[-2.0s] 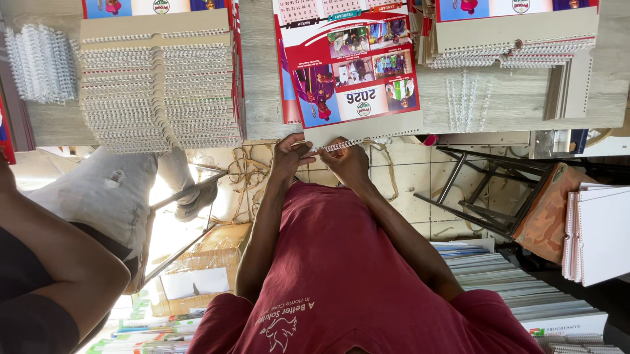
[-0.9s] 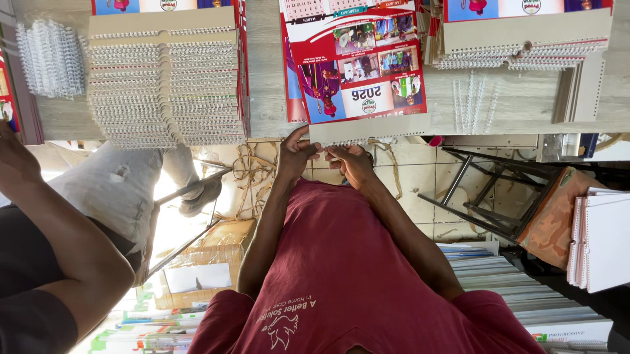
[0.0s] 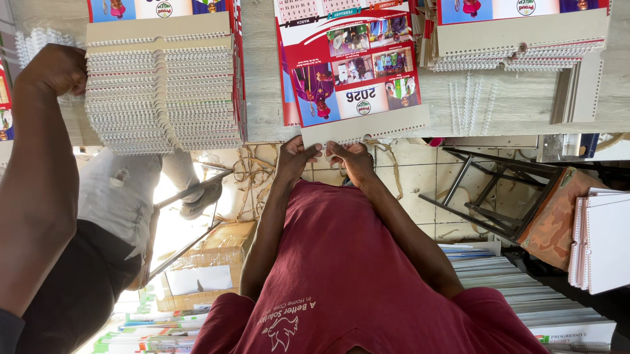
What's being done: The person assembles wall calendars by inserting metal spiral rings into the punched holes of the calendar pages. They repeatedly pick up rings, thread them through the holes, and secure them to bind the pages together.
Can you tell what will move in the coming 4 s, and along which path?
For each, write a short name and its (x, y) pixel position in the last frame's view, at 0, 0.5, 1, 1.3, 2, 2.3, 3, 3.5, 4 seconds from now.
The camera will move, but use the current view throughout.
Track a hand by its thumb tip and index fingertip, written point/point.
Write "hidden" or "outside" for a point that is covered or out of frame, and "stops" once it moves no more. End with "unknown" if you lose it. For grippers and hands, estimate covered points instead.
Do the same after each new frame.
red 2026 wall calendar with cardboard header: (349, 67) (347, 64) (345, 64) (333, 60) (328, 61) (329, 64) (328, 58) (332, 50) (332, 45)
white spiral binding ring: (329, 145) (324, 145) (321, 143) (300, 138) stops
white spiral binding ring: hidden hidden hidden (493, 102) (508, 93) (382, 129) (365, 127) (372, 131) (370, 134)
left hand: (323, 144)/(318, 140) (316, 141)/(316, 145) (309, 136)/(304, 132) (319, 133)/(327, 139) (332, 129)/(332, 133) (333, 130)/(335, 137) (345, 131)/(340, 139) stops
right hand: (329, 145)/(331, 157) (346, 133)/(349, 145) (345, 122)/(346, 148) (334, 146)/(334, 161) (483, 112)/(487, 116) (363, 139)/(368, 143) (351, 131)/(362, 136) (359, 129)/(365, 137) (389, 125)/(386, 134)

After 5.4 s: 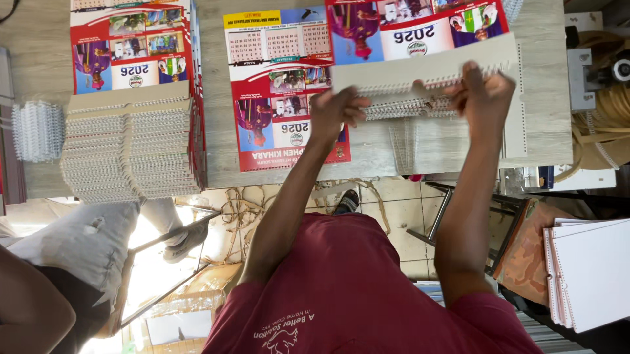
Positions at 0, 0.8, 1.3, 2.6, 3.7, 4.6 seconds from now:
red 2026 wall calendar with cardboard header: (418, 39) (426, 43) (414, 65) stops
red 2026 wall calendar: (287, 90) (287, 90) (287, 90) (275, 104) (274, 100) (276, 99)
white spiral binding ring: (374, 89) (402, 106) hidden hidden hidden hidden
white spiral binding ring: (468, 76) (474, 94) hidden hidden hidden hidden
left hand: (355, 87)/(358, 95) (382, 101)/(388, 119) (307, 132)/(311, 142) (327, 128)/(324, 126) (318, 128)/(319, 132) (266, 121)/(260, 116)
right hand: (465, 62)/(456, 89) (479, 84)/(468, 106) (343, 168)/(348, 168) (324, 167)/(331, 172) (319, 182)/(326, 148) (253, 203)/(263, 162)

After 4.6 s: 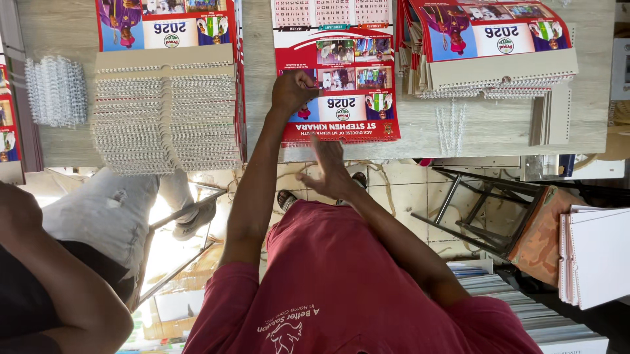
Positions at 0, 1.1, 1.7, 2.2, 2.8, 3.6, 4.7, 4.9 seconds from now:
red 2026 wall calendar: (335, 67) (343, 81) (345, 84) (343, 80) (344, 91) stops
punched grey cardboard strip: (559, 114) (559, 114) (556, 102) (622, 114) (350, 154) stops
left hand: (318, 92)/(311, 86) (305, 152)/(307, 161) (304, 152)/(309, 158) (303, 153)/(307, 158) (298, 159)/(304, 164) stops
right hand: (299, 178)/(311, 135) (552, 118)/(561, 127) (539, 112)/(553, 121) (608, 112)/outside (378, 167)/(369, 145) (410, 144)/(409, 138) (443, 140)/(451, 137) (433, 140)/(445, 138)

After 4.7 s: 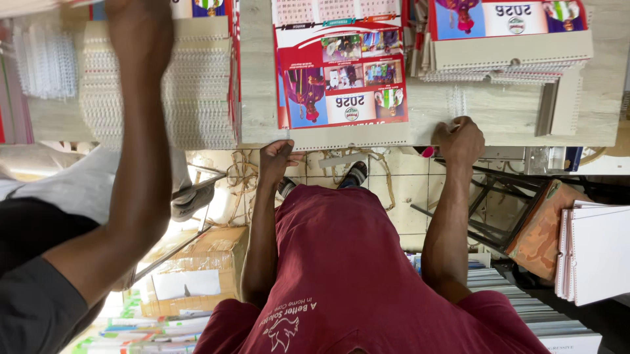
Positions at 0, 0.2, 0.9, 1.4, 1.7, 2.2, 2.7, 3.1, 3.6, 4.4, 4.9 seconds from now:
red 2026 wall calendar: (341, 69) (342, 68) (342, 74) (341, 77) (342, 75) (340, 67) (339, 64) (335, 63) (331, 66) (323, 63) (328, 61)
punched grey cardboard strip: (348, 137) (350, 136) (352, 136) (352, 135) (352, 134) (353, 130) (348, 132) (342, 128) (340, 128) (326, 131) (330, 128)
white spiral binding ring: (453, 108) (455, 109) (317, 152) (321, 153) (319, 148) (319, 148) (316, 147) (311, 143) (309, 144) (295, 140) (299, 137)
left hand: (292, 142)/(297, 145) (292, 142)/(297, 144) (294, 143)/(298, 146) (305, 151)/(302, 147) (307, 146)/(303, 143) (309, 145)/(309, 148) (304, 144)/(304, 149) (299, 141)/(299, 139) (296, 133)/(296, 147) (315, 132)/(320, 140) (319, 131)/(323, 141)
right hand: (443, 127)/(452, 124) (433, 126)/(446, 124) (311, 158)/(316, 173) (313, 161)/(320, 164) (320, 148)/(318, 154) (330, 144)/(332, 150) (339, 137)/(338, 146) (341, 135)/(345, 148) (336, 135)/(333, 149) (403, 129)/(396, 130) (472, 123)/(478, 120)

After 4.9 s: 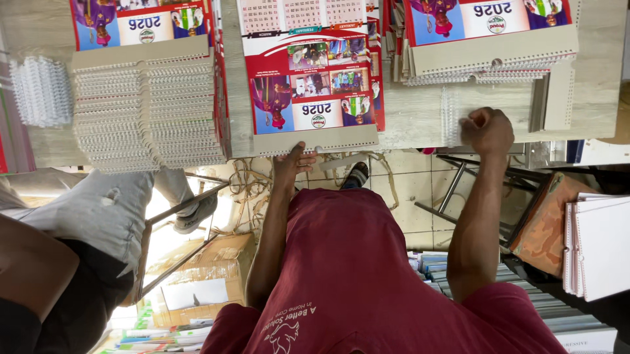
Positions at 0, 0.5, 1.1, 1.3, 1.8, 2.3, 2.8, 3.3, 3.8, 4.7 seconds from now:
red 2026 wall calendar: (308, 73) (309, 75) (303, 79) (306, 79) (302, 79) (305, 81) (304, 80) (300, 76) (294, 75) (498, 0)
punched grey cardboard strip: (315, 140) (317, 139) (308, 141) (309, 141) (306, 141) (309, 137) (308, 139) (306, 137) (302, 140) (489, 49)
white spiral binding ring: (453, 116) (451, 118) (367, 147) (353, 146) (346, 147) (346, 145) (342, 145) (339, 143) (335, 145) hidden
left hand: (304, 143)/(310, 152) (312, 144)/(313, 155) (314, 145)/(315, 148) (315, 146)/(316, 148) (324, 148)/(315, 144) (328, 144)/(322, 150) (325, 141)/(319, 146) (323, 141)/(317, 145) (260, 146)/(261, 163) (452, 53)/(448, 76)
right hand: (461, 123)/(467, 119) (456, 128)/(467, 129) (363, 151)/(354, 149) (336, 152)/(333, 150) (329, 151)/(342, 158) (334, 142)/(339, 149) (361, 133)/(360, 144) (364, 128)/(355, 142) (341, 136)/(343, 148) (569, 30)/(577, 70)

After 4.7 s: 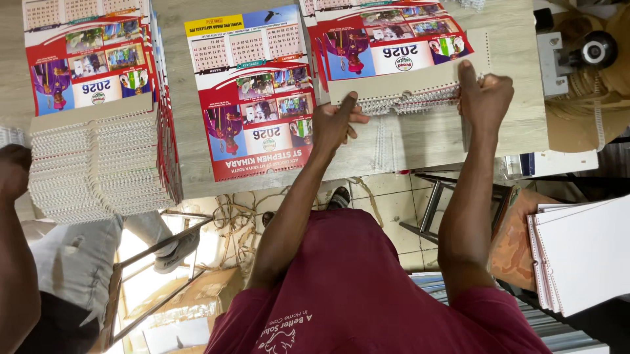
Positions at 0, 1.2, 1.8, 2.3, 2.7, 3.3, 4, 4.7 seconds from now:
red 2026 wall calendar: (392, 44) (387, 43) (387, 61) stops
red 2026 wall calendar: (254, 93) (254, 93) (254, 93) (251, 107) (243, 112) (243, 111) (243, 110) (264, 103)
left hand: (354, 93)/(361, 111) (328, 30)/(299, 33) (292, 146)/(294, 142) (291, 143)/(293, 141) (293, 128)/(287, 118) (294, 125)/(292, 121) (292, 124)/(295, 125) (251, 125)/(242, 116)
right hand: (464, 63)/(477, 98) (450, 33)/(466, 25) (324, 166)/(330, 169) (310, 163)/(320, 170) (296, 170)/(305, 177) (297, 169)/(309, 177) (297, 172)/(309, 176) (290, 188)/(294, 155)

